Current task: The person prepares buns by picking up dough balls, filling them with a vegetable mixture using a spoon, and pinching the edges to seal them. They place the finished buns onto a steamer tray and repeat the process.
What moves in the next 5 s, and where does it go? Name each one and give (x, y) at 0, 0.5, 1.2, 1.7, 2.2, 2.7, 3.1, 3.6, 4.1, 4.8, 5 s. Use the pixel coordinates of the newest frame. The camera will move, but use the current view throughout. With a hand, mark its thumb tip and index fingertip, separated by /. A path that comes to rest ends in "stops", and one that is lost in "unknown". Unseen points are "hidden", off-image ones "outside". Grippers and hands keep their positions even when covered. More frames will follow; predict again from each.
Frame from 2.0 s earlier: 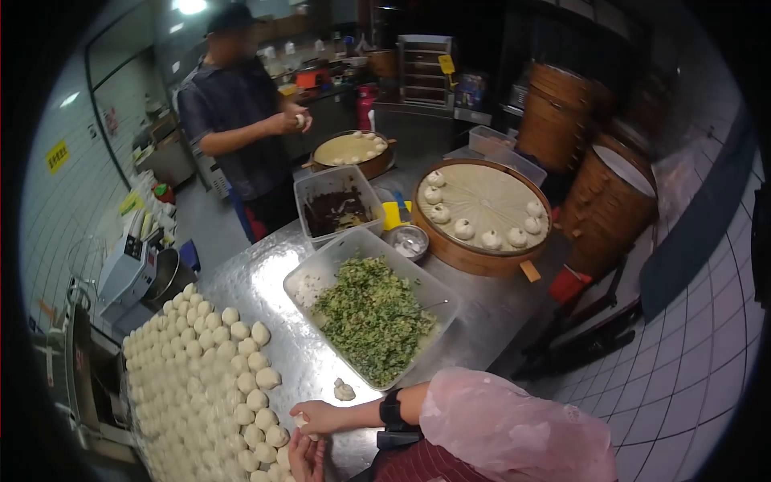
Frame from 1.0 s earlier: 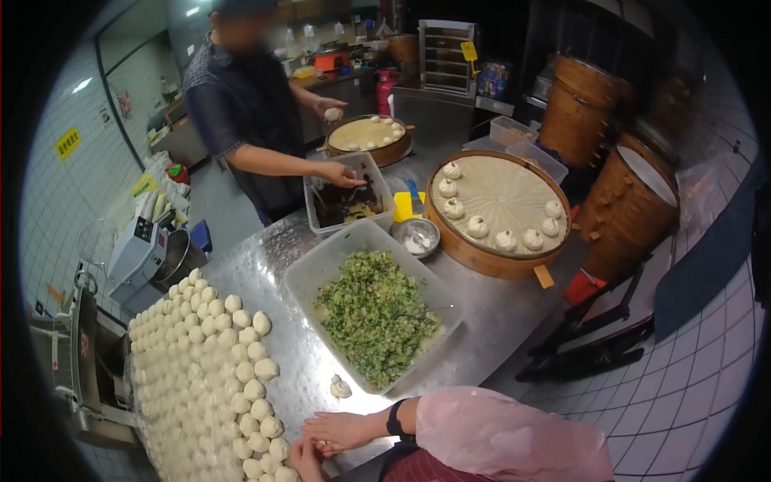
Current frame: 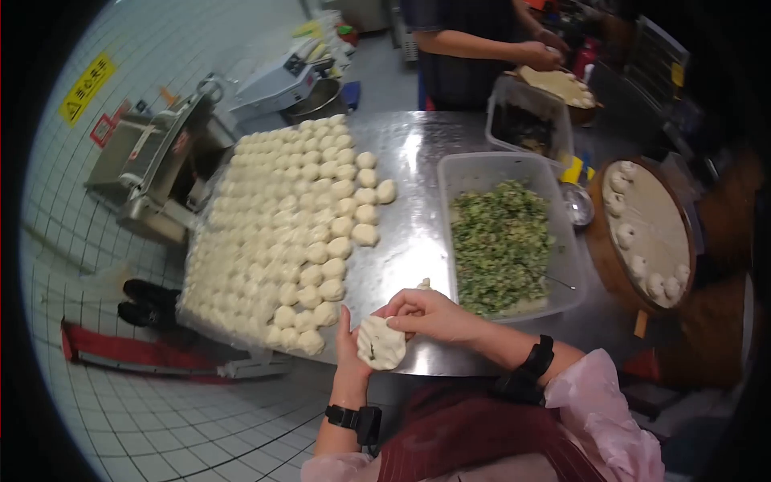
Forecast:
white dough piece (bun): (381, 343) (467, 286) (458, 259) (456, 253) (487, 258) (450, 250) (450, 252) (490, 258) (502, 258) (523, 282) (522, 282)
metal filling spoon: (563, 284) (542, 289) (510, 294) (505, 292) (530, 265) (510, 284) (497, 297) (523, 266) hidden hidden hidden
left hand: (342, 307)/(388, 308) (454, 264)/(463, 263) (459, 251)/(453, 243) (453, 244)/(449, 238) (505, 256)/(488, 242) (465, 252)/(447, 235) (460, 253)/(442, 236) (501, 254)/(489, 238) (507, 254)/(500, 239) (526, 285)/(526, 264) (526, 290)/(525, 264)
right hand: (391, 323)/(390, 320) (551, 281)/(548, 277) (526, 298)/(524, 298) (523, 292)/(516, 295) (556, 275)/(549, 274) (505, 296)/(507, 296) (521, 299)/(515, 306) (544, 273)/(534, 279) (544, 269)/(545, 270) stops

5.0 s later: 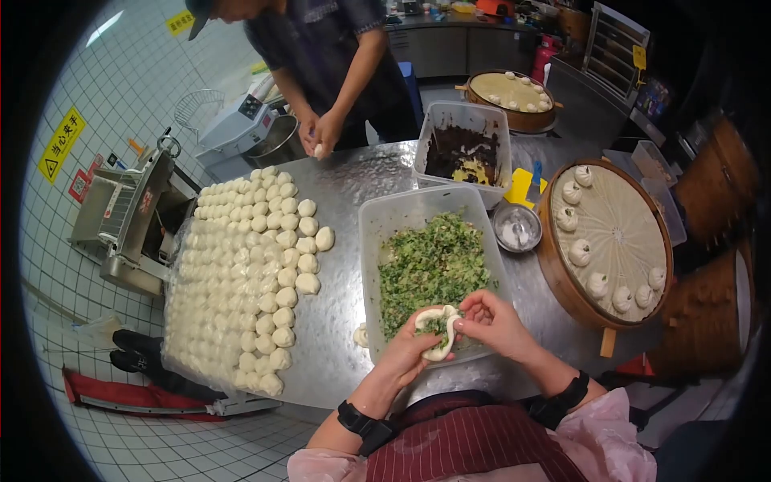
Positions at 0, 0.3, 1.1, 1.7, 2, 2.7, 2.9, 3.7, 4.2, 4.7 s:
left hand: (442, 338)/(444, 310) (436, 326)/(444, 304) (431, 314)/(446, 307) (428, 320)/(440, 308) (438, 326)/(447, 312) (431, 320)/(439, 307) (430, 319)/(438, 306) (433, 319)/(440, 300) (440, 322)/(453, 308) (419, 294)/(444, 314)
right hand: (459, 323)/(457, 312) (460, 322)/(457, 314) (464, 318)/(462, 312) (458, 317)/(456, 310) (451, 326)/(450, 316) (452, 324)/(449, 312) (452, 325)/(449, 313) (450, 324)/(448, 311) (449, 324)/(447, 314) (446, 330)/(443, 319)

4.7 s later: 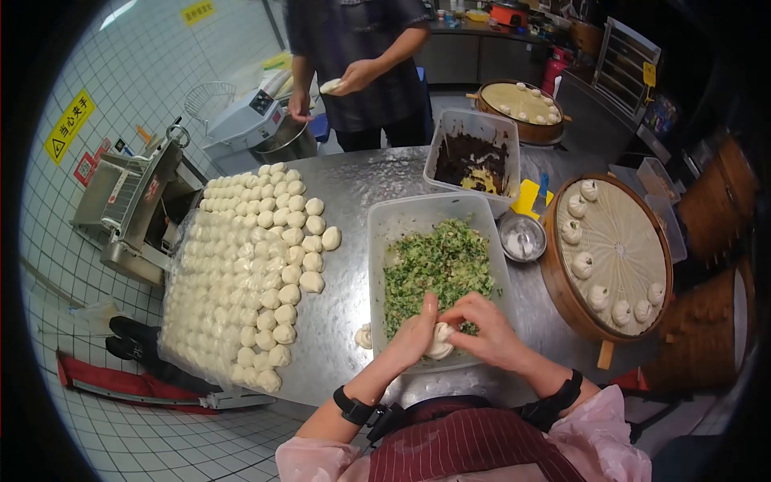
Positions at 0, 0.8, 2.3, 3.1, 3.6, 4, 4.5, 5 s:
white dough piece (bun): (440, 340) (438, 338) (390, 334) (337, 314) (342, 317) (349, 319) (392, 327) (467, 349)
left hand: (426, 298)/(448, 319) (429, 298)/(448, 323) (376, 283)/(413, 317) (331, 274)/(368, 300) (325, 282)/(358, 295) (329, 282)/(365, 299) (366, 285)/(403, 303) (468, 294)/(491, 327)
right hand: (452, 334)/(449, 323) (452, 335)/(450, 326) (400, 331)/(394, 322) (332, 301)/(333, 288) (403, 299)/(406, 296) (424, 300)/(429, 296) (415, 330)/(417, 321) (482, 344)/(480, 335)

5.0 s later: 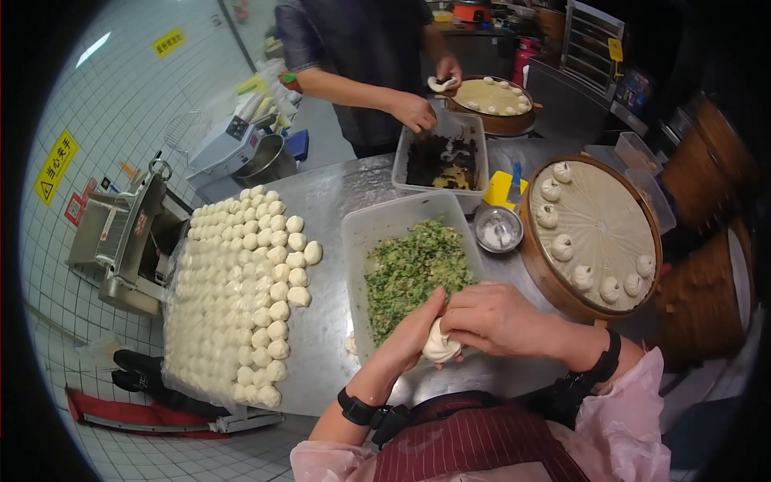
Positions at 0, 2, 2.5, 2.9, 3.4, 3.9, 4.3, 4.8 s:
white dough piece (bun): (441, 342) (651, 241) stops
white dough piece (bun): (299, 296) (299, 296) (299, 296) (299, 296) (299, 296) (299, 296) (295, 296) (307, 332)
left hand: (436, 288)/(466, 319) (703, 242)/(737, 210) (691, 232)/(723, 201) (687, 222)/(718, 192) (688, 248)/(730, 200) outside (247, 388)/(245, 377) (273, 361)/(273, 352)
right hand: (453, 335)/(449, 326) (659, 237)/(658, 232) (657, 234)/(656, 234) (655, 233)/(654, 234) (672, 209)/(667, 203) (517, 206)/(507, 196) (285, 307)/(290, 299) (291, 305)/(296, 303)

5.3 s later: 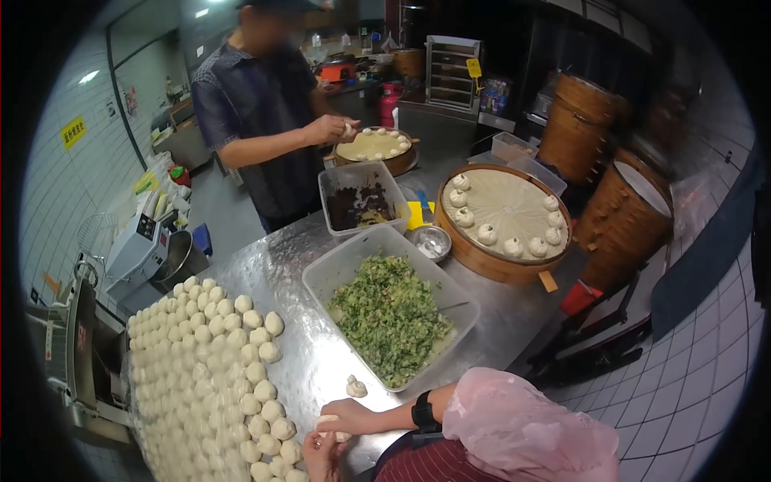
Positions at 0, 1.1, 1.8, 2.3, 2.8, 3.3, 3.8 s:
white dough piece (bun): (331, 428) (347, 428) (371, 386) (374, 306) (350, 315) (389, 286) (368, 305)
metal filling spoon: hidden (451, 308) (429, 311) (413, 314) (395, 334) (412, 321) (397, 324)
left hand: (324, 431)/(324, 426) (321, 429)/(323, 431) (343, 399)/(351, 380) (346, 333)/(348, 330) (326, 347)/(330, 339) (387, 313)/(368, 309) (361, 336)/(339, 327)
right hand: (321, 428)/(324, 419) (337, 421)/(337, 413) (430, 315)/(427, 309) (435, 311)/(435, 309) (411, 324)/(407, 325) (434, 310)/(425, 308) (420, 318)/(421, 320)

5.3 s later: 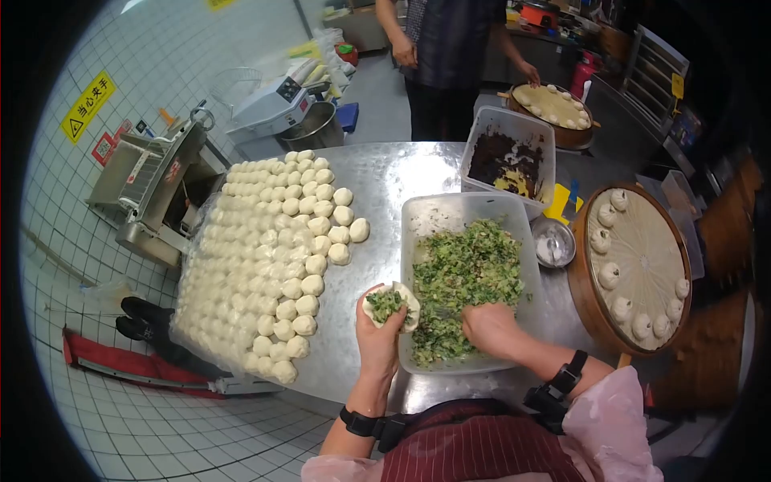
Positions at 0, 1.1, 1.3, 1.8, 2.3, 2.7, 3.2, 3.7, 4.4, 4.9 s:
white dough piece (bun): (392, 307) (427, 299) (433, 303) (438, 313) (452, 317) (465, 331) (471, 341) (471, 351) (470, 347) (470, 341)
metal filling spoon: (453, 313) (482, 319) (482, 316) (485, 318) hidden hidden hidden hidden hidden hidden
left hand: (403, 308)/(385, 287) (428, 293)/(420, 281) (435, 297)/(423, 284) (444, 310)/(431, 289) (450, 311)/(449, 288) (461, 314)/(472, 302) (474, 328)/(476, 309) (477, 340)/(481, 322) (475, 337)/(478, 319) (471, 333)/(479, 319)
right hand: (468, 324)/(472, 324) (519, 337)/(513, 327) (515, 338)/(512, 327) (527, 338)/(525, 327) (507, 326)/(508, 324) (492, 320)/(488, 316) (489, 330)/(485, 325) (485, 334)/(484, 326) (484, 332)/(482, 319) (484, 336)/(482, 319)

